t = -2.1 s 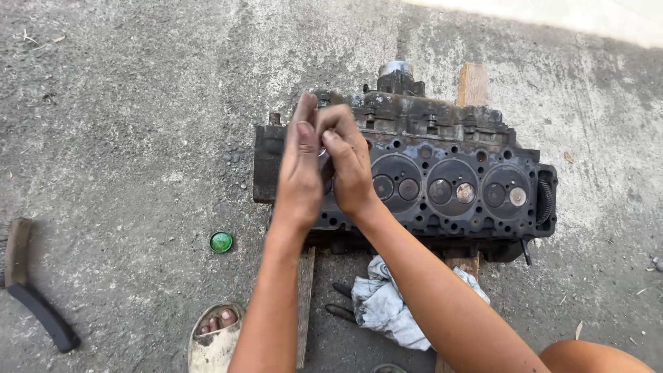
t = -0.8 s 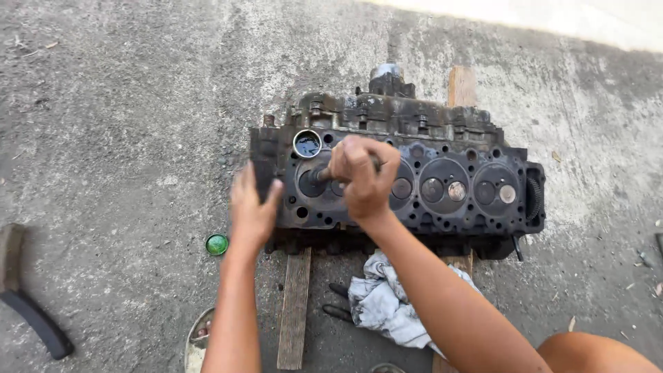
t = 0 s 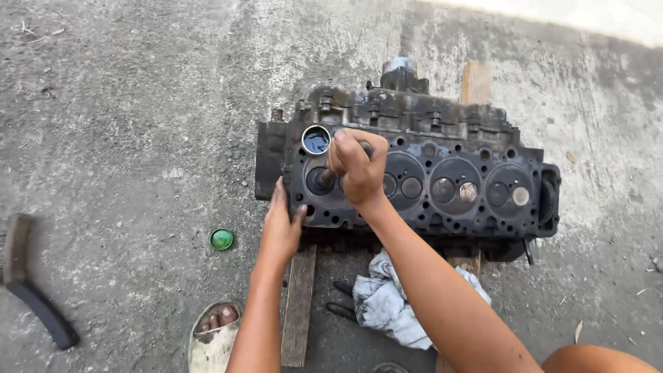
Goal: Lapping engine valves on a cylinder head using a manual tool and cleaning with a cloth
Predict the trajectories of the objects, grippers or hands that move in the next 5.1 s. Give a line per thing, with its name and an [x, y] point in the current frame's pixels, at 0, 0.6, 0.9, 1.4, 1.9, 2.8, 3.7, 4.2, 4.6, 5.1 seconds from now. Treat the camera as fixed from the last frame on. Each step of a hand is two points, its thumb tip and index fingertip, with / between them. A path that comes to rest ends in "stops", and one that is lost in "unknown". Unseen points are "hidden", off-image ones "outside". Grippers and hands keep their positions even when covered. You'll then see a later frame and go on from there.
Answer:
wooden valve lapping stick with suction cup: [344, 164] [328, 149] [401, 176] [376, 172] [382, 179] [388, 169] [387, 179] [385, 166] [405, 161] [462, 232]
left hand: [305, 210]/[280, 177] [308, 121]/[323, 93] [312, 162]/[310, 135] [316, 210]/[284, 172] [316, 210]/[284, 172] [316, 211]/[284, 174] [347, 171]/[348, 142] [349, 129]/[352, 104] [301, 131]/[324, 111] [358, 277]/[361, 277]
right hand: [339, 131]/[348, 167] [337, 149]/[316, 94] [415, 126]/[407, 161] [382, 139]/[382, 178] [380, 149]/[385, 187] [406, 122]/[404, 167] [375, 160]/[357, 193] [391, 146]/[368, 109] [403, 117]/[389, 146] [408, 139]/[405, 165]

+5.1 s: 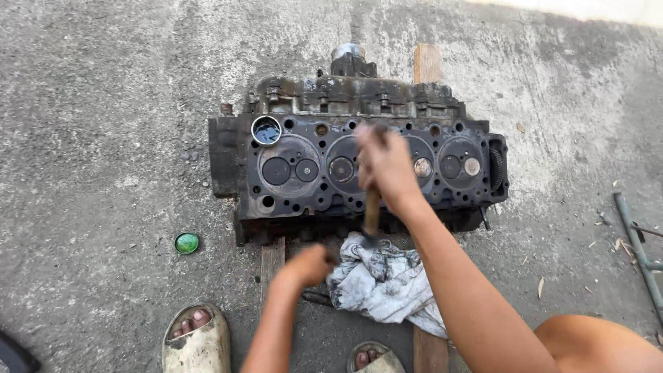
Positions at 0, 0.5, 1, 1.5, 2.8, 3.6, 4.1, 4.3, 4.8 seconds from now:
wooden valve lapping stick with suction cup: [373, 192] [449, 274] [463, 273] [385, 342] stops
dark valve lapping stick with suction cup: [313, 274] [313, 274] [313, 274] [313, 274] [313, 274] [413, 297] [326, 307] [317, 312] [388, 304]
wooden valve lapping stick with suction cup: [313, 297] [313, 297] [360, 284] [347, 270] [339, 308] [339, 300] stops
dirty white cloth: [383, 285] [410, 282] [426, 275] [424, 275] [471, 288] [474, 278] [512, 302] [574, 309] [517, 287]
left hand: [332, 268]/[336, 269] [322, 299]/[335, 276] [313, 297]/[344, 277] [324, 279]/[341, 259] [350, 292]/[350, 285] [416, 289]/[406, 278] [347, 292]/[341, 281] [339, 300]/[335, 292] [392, 296]/[400, 294]
right hand: [359, 125]/[360, 151] [399, 278]/[408, 270] [445, 277]/[425, 248] [413, 237]/[422, 217] [510, 272]/[494, 262] [454, 298]/[443, 277] [571, 302]/[559, 306] outside/[648, 295] [543, 297]/[532, 288]

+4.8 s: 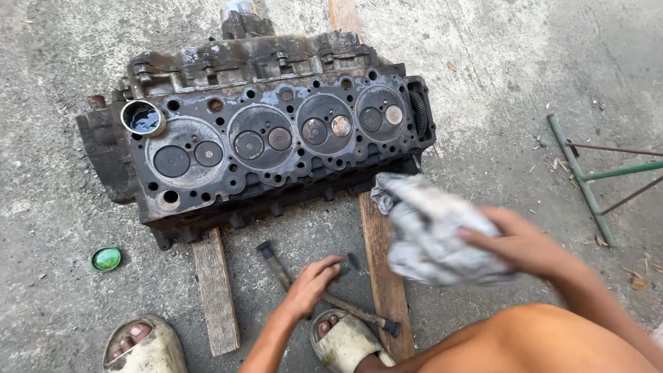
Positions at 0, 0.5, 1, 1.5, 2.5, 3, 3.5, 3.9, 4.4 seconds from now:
dark valve lapping stick with suction cup: [321, 280] [331, 290] [302, 272] [114, 177] [88, 167] [69, 165] [102, 155] [107, 164] [70, 166]
dirty white cloth: [440, 233] [385, 242] [332, 229] stops
left hand: [335, 268]/[347, 263] [362, 259]/[360, 248] [293, 215]/[312, 217] [198, 210]/[200, 206] [154, 194]/[132, 178] [94, 153]/[90, 114] [98, 123]/[93, 84] [101, 110]/[93, 74] [175, 196]/[153, 169]
right hand: [472, 236]/[465, 228] [409, 262]/[398, 264] [397, 222]/[361, 174] [158, 150]/[211, 180] [125, 135]/[169, 175] [126, 147]/[123, 154] [105, 134]/[55, 88] [85, 126]/[71, 89] [110, 126]/[151, 173]

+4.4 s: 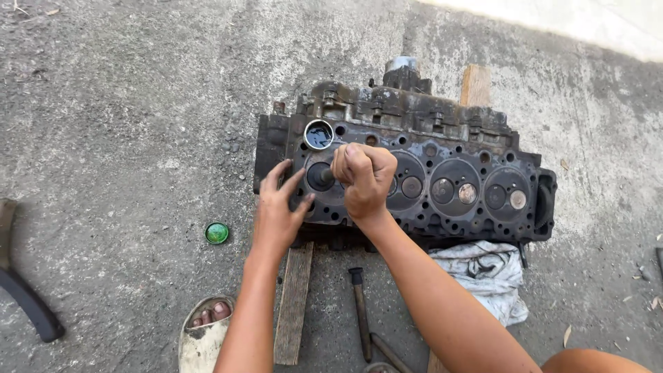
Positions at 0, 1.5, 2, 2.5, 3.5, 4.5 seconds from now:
dark valve lapping stick with suction cup: [347, 172] [342, 172] [338, 175] [327, 173] [342, 165] [383, 295]
wooden valve lapping stick with suction cup: [362, 313] [362, 313] [362, 313] [362, 313] [362, 313] [349, 300]
left hand: [312, 199]/[307, 171] [324, 192]/[318, 175] [317, 188]/[316, 174] [316, 192]/[315, 177] [324, 121]/[326, 90] [351, 286]/[342, 289]
right hand: [348, 142]/[353, 186] [345, 157]/[359, 183] [346, 143]/[341, 182] [328, 150]/[327, 182] [332, 162]/[314, 143] [375, 299]/[383, 288]

